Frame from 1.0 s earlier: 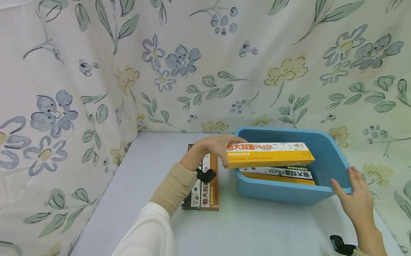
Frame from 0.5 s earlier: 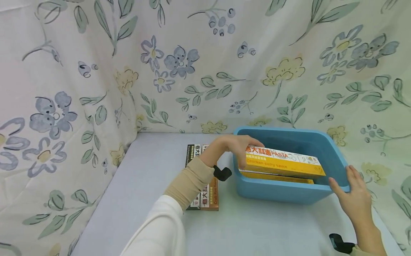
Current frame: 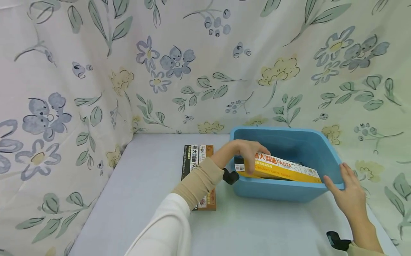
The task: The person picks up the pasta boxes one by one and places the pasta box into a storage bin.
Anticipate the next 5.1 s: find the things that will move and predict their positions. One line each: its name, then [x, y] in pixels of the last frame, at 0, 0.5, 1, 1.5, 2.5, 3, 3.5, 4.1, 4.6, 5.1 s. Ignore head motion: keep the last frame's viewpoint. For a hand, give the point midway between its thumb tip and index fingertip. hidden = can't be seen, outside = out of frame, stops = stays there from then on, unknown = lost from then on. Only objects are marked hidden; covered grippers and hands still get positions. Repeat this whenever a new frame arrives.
black and white pasta box: [189, 174] [189, 174] [189, 174] [189, 174] [189, 174] [189, 174] [188, 175] [189, 174] [186, 181] [182, 182]
left hand: [263, 166] [266, 169] [264, 171] [262, 170] [251, 143] [192, 165] [185, 191] [190, 195] [180, 206] [173, 203]

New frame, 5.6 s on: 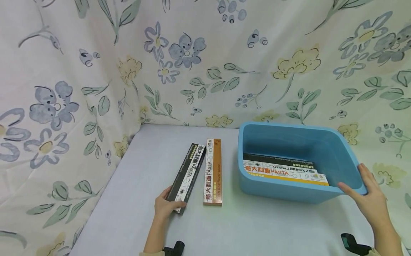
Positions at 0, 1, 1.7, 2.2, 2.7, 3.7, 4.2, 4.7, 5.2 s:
black and white pasta box: [186, 177] [195, 156] [225, 146] [242, 140] [257, 143] [277, 144] [279, 146] [279, 152] [283, 153]
left hand: [177, 196] [183, 180] [205, 167] [218, 158] [229, 155] [252, 143] [260, 140] [267, 143] [275, 144]

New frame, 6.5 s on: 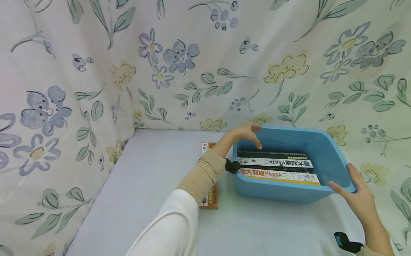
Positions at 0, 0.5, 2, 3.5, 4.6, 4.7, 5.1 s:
orange-brown and white pasta box: [211, 185] [211, 185] [209, 174] [201, 178] [200, 157] [203, 157] [212, 157]
left hand: [263, 137] [235, 131] [205, 198] [195, 201] [191, 189] [193, 189] [198, 187]

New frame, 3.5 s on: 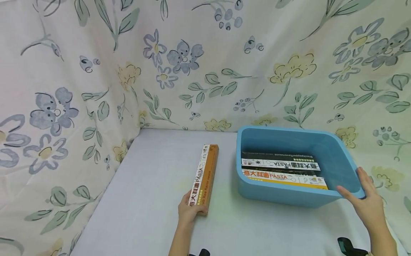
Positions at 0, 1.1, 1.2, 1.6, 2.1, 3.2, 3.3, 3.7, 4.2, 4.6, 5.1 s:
orange-brown and white pasta box: [204, 179] [203, 158] [205, 159] [214, 159] [233, 151] [288, 145] [290, 148] [294, 157] [292, 167] [290, 174] [289, 175]
left hand: [198, 202] [194, 190] [196, 190] [201, 188] [211, 180] [252, 154] [256, 155] [262, 159] [265, 165] [269, 169] [269, 171]

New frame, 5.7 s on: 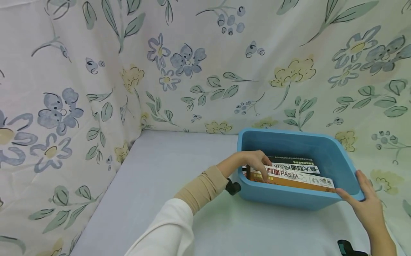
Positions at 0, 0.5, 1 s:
left hand: [272, 173] [272, 159] [217, 137]

